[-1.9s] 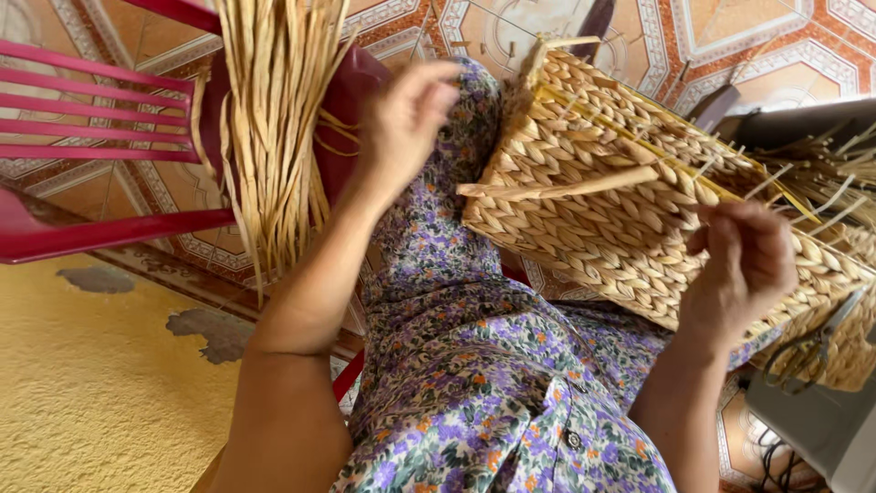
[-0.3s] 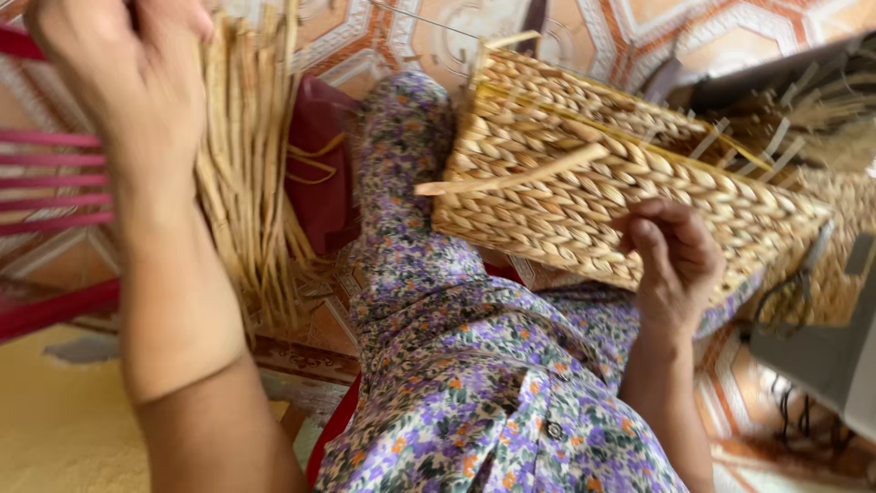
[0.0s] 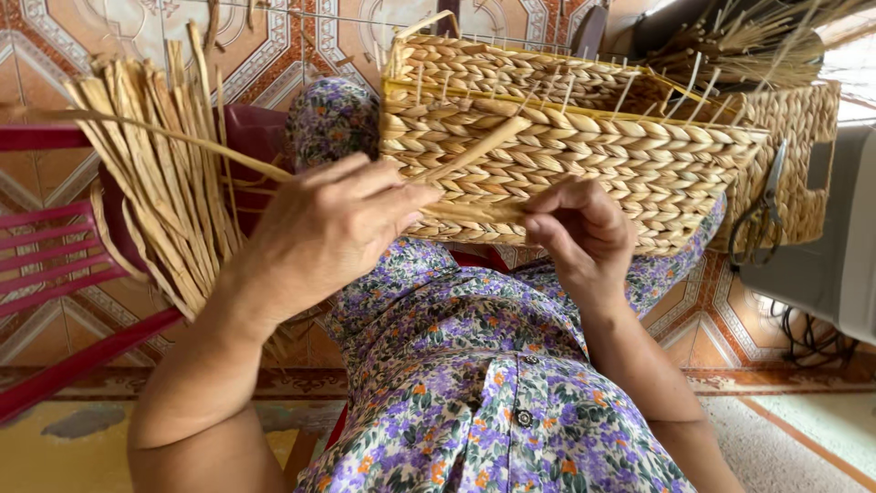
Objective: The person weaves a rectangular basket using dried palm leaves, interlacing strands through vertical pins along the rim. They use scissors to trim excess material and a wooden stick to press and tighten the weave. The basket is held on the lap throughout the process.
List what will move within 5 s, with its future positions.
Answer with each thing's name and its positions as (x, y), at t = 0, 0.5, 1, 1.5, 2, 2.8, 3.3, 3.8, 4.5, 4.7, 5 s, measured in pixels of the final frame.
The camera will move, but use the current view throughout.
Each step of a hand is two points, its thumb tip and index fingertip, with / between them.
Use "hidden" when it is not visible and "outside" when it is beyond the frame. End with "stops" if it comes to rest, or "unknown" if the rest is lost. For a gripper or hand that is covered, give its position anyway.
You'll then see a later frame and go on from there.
long dried leaf strand: (274, 171) (373, 130) (369, 115) (338, 100) (306, 167) (336, 234) (342, 224) (309, 65) (435, 140) (440, 140) (452, 131)
left hand: (428, 211)/(438, 189) (519, 117)/(514, 103) (515, 126)/(510, 106) (526, 123)/(509, 113) (468, 112)/(466, 111) (508, 132)/(506, 126) (461, 120)/(453, 96) (471, 111)/(437, 105) (474, 131)/(464, 122) (427, 129)/(403, 116) (441, 148)/(429, 111)
right hand: (530, 219)/(539, 204) (548, 103)/(552, 85) (535, 144)/(551, 139) (534, 127)/(543, 123) (537, 89)/(542, 82) (516, 99)/(517, 95) (510, 92)/(519, 87) (478, 105)/(489, 96) (482, 106)/(481, 105) (483, 106)/(492, 106) (485, 94)/(496, 90)

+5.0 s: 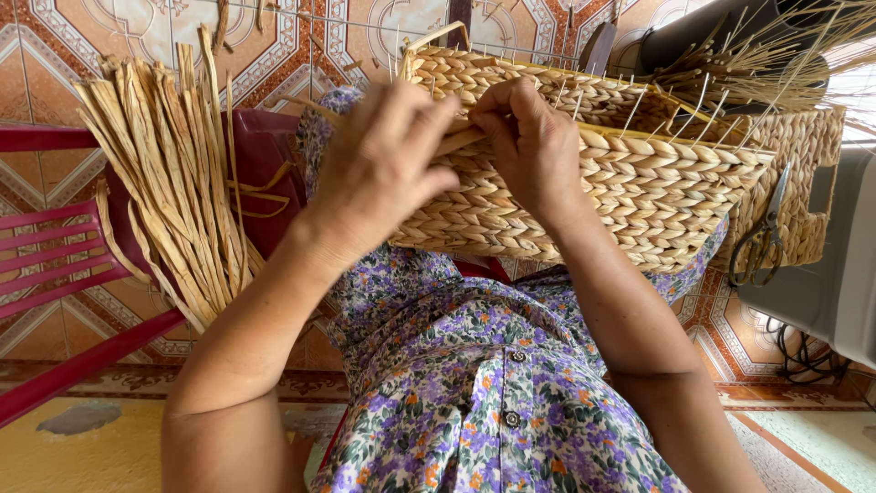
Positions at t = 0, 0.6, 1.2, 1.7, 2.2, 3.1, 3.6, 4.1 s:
long dried leaf strand: (452, 141) (320, 91) (311, 150) (366, 170) stops
long dried leaf strand: hidden hidden hidden hidden hidden (129, 160) (232, 206) (304, 160)
left hand: (441, 157)/(429, 121) (449, 108)/(429, 102) (430, 136)/(402, 110) (238, 117)/(224, 107) (140, 167)/(139, 171) (149, 161)/(143, 157) (390, 210)/(391, 198) (448, 128)/(443, 113)
right hand: (485, 105)/(497, 102) (472, 109)/(475, 102) (464, 122)/(463, 117) (531, 140)/(527, 133) (565, 171)/(559, 172) (553, 175)/(544, 169) (472, 218)/(482, 194) (485, 119)/(485, 103)

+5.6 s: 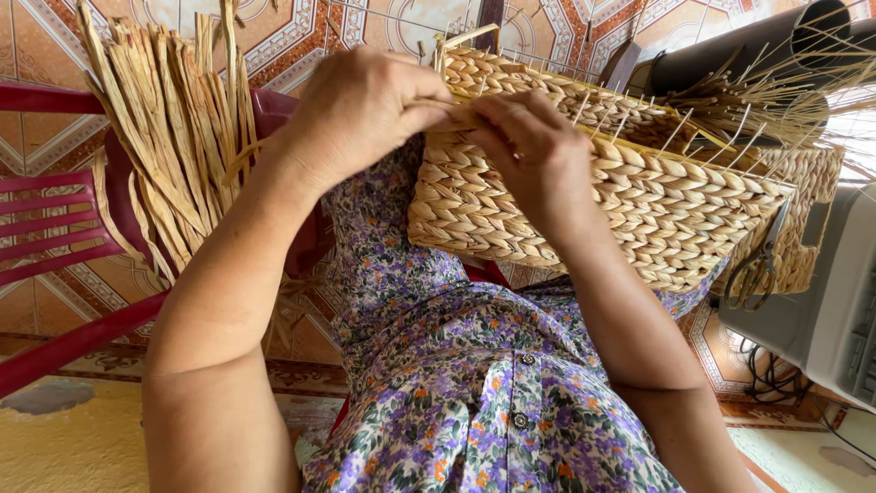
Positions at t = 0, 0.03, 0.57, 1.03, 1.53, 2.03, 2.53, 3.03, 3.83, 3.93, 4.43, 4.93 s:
long dried leaf strand: (260, 148) (253, 152) (316, 151) (275, 194) (288, 152) (339, 50) (305, 68) (240, 144) (346, 171) (355, 189) (361, 208) (434, 113)
left hand: (454, 105)/(445, 105) (451, 97)/(438, 95) (481, 92)/(477, 95) (407, 115)/(398, 110) (435, 119)/(426, 94) (452, 141)/(433, 129) (435, 108)/(435, 92) (463, 108)/(450, 106) (466, 114)/(455, 94) (469, 113)/(457, 95) (466, 111)/(453, 99) (463, 108)/(454, 96)
right hand: (482, 114)/(489, 105) (477, 116)/(485, 106) (508, 96)/(510, 91) (484, 105)/(488, 104) (462, 124)/(464, 106) (465, 95)/(472, 85) (462, 105)/(470, 97) (507, 28)/(500, 23) (474, 87)/(468, 82) (475, 87)/(463, 80) (483, 85)/(470, 73) (492, 82)/(474, 73)

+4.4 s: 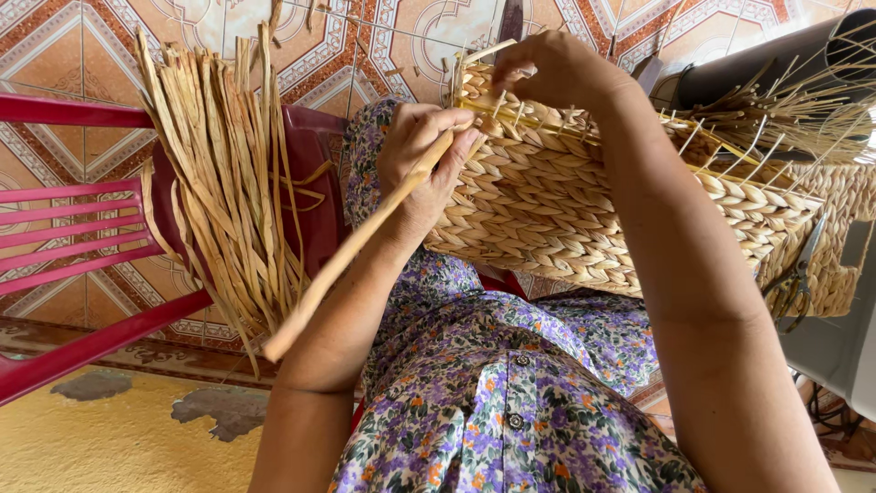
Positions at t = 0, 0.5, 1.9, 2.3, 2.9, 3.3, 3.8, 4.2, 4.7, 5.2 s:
rectangular woven basket: (613, 189) (614, 188) (607, 185) (610, 183) (607, 184) (603, 185) (605, 188) (601, 193) (565, 193) (582, 183)
long dried leaf strand: (376, 219) (449, 128) (277, 111) (239, 134) (279, 53) (279, 76) (265, 69) (264, 85) (263, 86) (283, 80)
left hand: (479, 128)/(466, 117) (476, 126)/(467, 114) (62, 111)/(105, 103) outside (364, 67)/(379, 78) (405, 126)/(406, 157) (448, 116)/(439, 108) (451, 109)/(448, 105) (350, 97)/(339, 72) (390, 119)/(385, 105)
right hand: (498, 100)/(485, 89) (507, 98)/(490, 89) (500, 112)/(482, 103) (491, 71)/(483, 62) (482, 112)/(488, 81) (472, 114)/(463, 75) (508, 129)/(474, 80) (493, 120)/(478, 76) (875, 238)/outside (783, 314)/(809, 305)

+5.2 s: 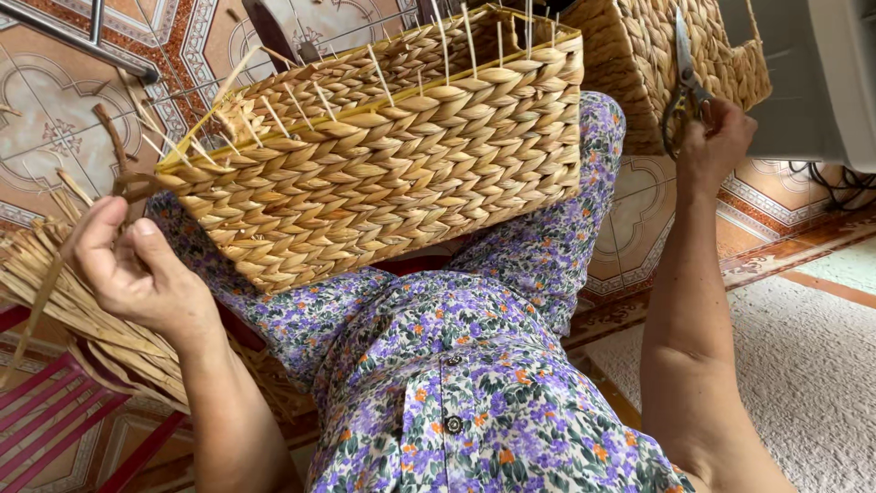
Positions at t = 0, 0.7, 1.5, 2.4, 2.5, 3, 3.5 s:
rectangular woven basket: (383, 151) (366, 144) hidden (364, 159) stops
metal scissors: (686, 85) (678, 72) (601, 42) (547, 40) (540, 42) (562, 37) (515, 58)
left hand: (142, 226)/(127, 218) (377, 178)/(380, 171) unknown
right hand: (695, 125)/(710, 101) (677, 116)/(703, 91) (617, 98)/(618, 18) (563, 92)/(552, 16) (563, 86)/(552, 18) (571, 97)/(559, 16) (525, 107)/(511, 43)

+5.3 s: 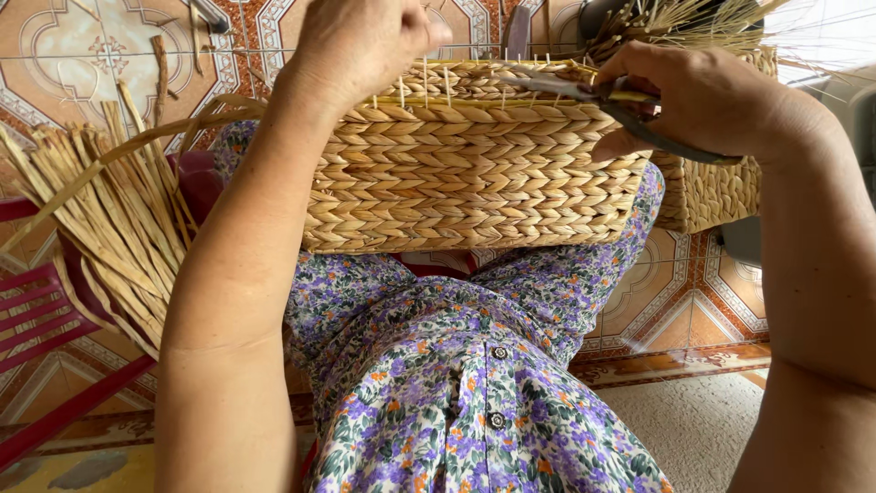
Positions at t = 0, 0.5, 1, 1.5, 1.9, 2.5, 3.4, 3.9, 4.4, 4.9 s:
metal scissors: (602, 96) (520, 103) (527, 107) (525, 102) (520, 104) (505, 94) (493, 90) (478, 96) (467, 95) (449, 95)
right hand: (589, 152)/(598, 79) (521, 158)/(526, 92) (529, 159)/(531, 94) (525, 153)/(533, 87) (518, 149)/(525, 90) (509, 147)/(522, 81) (498, 145)/(508, 74) (481, 139)/(483, 79) (466, 138)/(473, 88) (452, 144)/(468, 82)

